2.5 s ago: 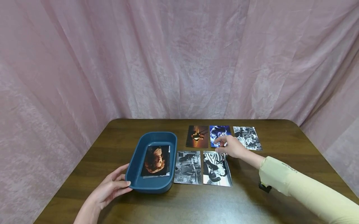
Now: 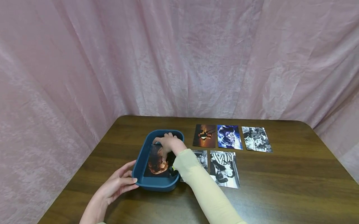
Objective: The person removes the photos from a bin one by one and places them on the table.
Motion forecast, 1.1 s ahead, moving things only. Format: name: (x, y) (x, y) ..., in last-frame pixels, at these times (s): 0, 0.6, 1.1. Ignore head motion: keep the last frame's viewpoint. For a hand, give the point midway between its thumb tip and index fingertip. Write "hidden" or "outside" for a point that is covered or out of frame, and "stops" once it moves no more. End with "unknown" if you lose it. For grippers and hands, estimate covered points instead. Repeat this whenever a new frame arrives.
dark photo with orange-lit portrait: hidden (158, 160) (155, 152)

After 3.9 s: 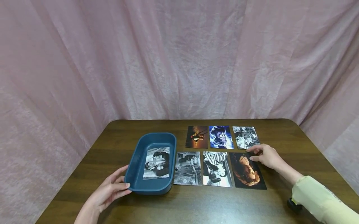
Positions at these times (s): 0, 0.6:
right hand: (245, 154) (208, 130)

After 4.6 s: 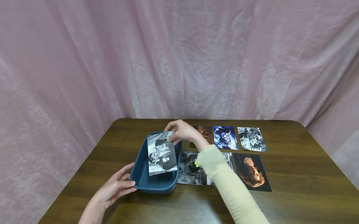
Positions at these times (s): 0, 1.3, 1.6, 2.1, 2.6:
black-and-white photo of people by window blinds: hidden (284, 168) (290, 175) stops

